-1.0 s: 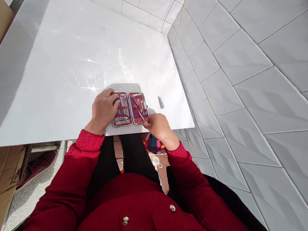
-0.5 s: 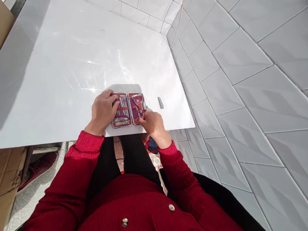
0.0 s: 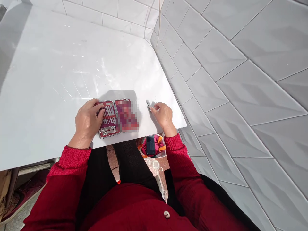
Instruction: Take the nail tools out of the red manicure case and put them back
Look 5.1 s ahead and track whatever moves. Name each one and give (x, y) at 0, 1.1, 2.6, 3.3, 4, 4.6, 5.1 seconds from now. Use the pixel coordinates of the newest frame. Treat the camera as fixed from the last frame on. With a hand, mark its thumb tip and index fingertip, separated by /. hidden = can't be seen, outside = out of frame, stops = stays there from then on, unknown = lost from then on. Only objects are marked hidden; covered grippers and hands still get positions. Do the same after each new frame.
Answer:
large silver nail clipper: (149, 106) (129, 120) (122, 116) (121, 113) stops
small silver nail clipper: (109, 128) (109, 128) (109, 128) (109, 128) (109, 128) (112, 127) (118, 128)
small silver nail clipper: (109, 132) (109, 132) (109, 132) (109, 132) (109, 132) (109, 132) (118, 131)
left hand: (103, 109)/(107, 108) (102, 109)/(106, 109) (117, 120)/(122, 117) (110, 137)/(107, 124) (104, 138)/(104, 133) (107, 135)/(103, 126) (108, 135)/(103, 126)
right hand: (152, 108)/(154, 108) (135, 126)/(134, 127) (131, 125)/(127, 123) (187, 173)/(182, 173) (210, 205)/(198, 223) (116, 130)/(111, 126) (120, 129)/(121, 129)

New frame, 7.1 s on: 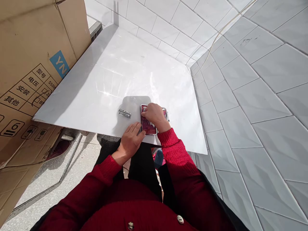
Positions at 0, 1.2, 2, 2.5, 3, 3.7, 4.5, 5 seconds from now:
thin steel manicure tool: (143, 116) (141, 107) (127, 110) stops
thin steel manicure tool: hidden hidden (145, 114) (143, 113) (143, 113) (129, 109) stops
right hand: (144, 113)/(147, 112) (142, 104)/(141, 107) (146, 110)/(146, 113) (144, 111)/(144, 111) (145, 111)/(144, 111) (134, 109)/(132, 110) (150, 114)/(150, 116) (150, 113)/(150, 116)

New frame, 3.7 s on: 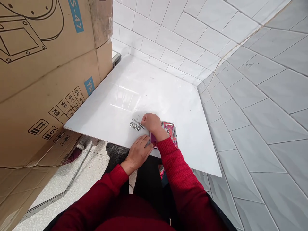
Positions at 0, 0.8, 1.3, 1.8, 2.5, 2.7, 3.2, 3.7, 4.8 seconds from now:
thin steel manicure tool: hidden (157, 128) (157, 128) (157, 128) (156, 127) (156, 127) (155, 126) (154, 126) (139, 119)
right hand: (144, 122)/(143, 123) (159, 127)/(159, 130) (159, 127)/(159, 130) (158, 127)/(159, 127) (157, 128)/(158, 128) (157, 127)/(159, 128) (156, 125)/(156, 129) (154, 126)/(156, 126) (142, 117)/(142, 118)

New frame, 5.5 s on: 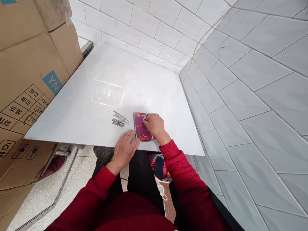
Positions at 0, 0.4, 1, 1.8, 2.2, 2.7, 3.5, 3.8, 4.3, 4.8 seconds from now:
thin steel manicure tool: (145, 121) (145, 120) (144, 120) (141, 118) (142, 118) (142, 119) (129, 112) (122, 114) stops

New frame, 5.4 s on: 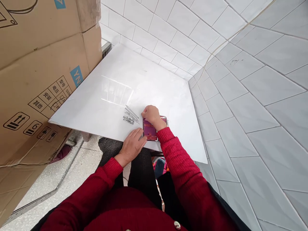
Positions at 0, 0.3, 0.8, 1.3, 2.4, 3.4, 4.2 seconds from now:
thin steel manicure tool: (145, 117) (149, 118) (146, 112) (133, 112) (140, 112) hidden hidden
left hand: (145, 139)/(147, 138) (145, 139)/(146, 138) (146, 139)/(146, 138) (146, 139)/(146, 138) (147, 136)/(147, 134) (138, 160)/(142, 158) (158, 111)/(158, 112)
right hand: (145, 113)/(144, 116) (150, 115)/(150, 119) (149, 115)/(147, 118) (137, 110)/(135, 114) (168, 113)/(165, 114) (170, 113)/(168, 114) (167, 117)/(166, 117)

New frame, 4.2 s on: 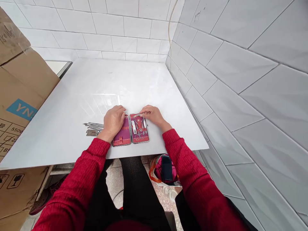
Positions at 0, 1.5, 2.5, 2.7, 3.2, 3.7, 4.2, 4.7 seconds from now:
large silver nail clipper: (134, 127) (134, 127) (134, 127) (134, 127) (135, 125) (149, 117) (150, 112) (150, 112)
silver cuticle nipper: (139, 120) (141, 115) (145, 111) stops
right hand: (140, 116)/(140, 115) (146, 113)/(147, 117) (147, 106)/(150, 110) (136, 118)/(142, 122) (136, 130)/(138, 129) (153, 121)/(155, 122) (147, 116)/(150, 120) (142, 129)/(144, 133)

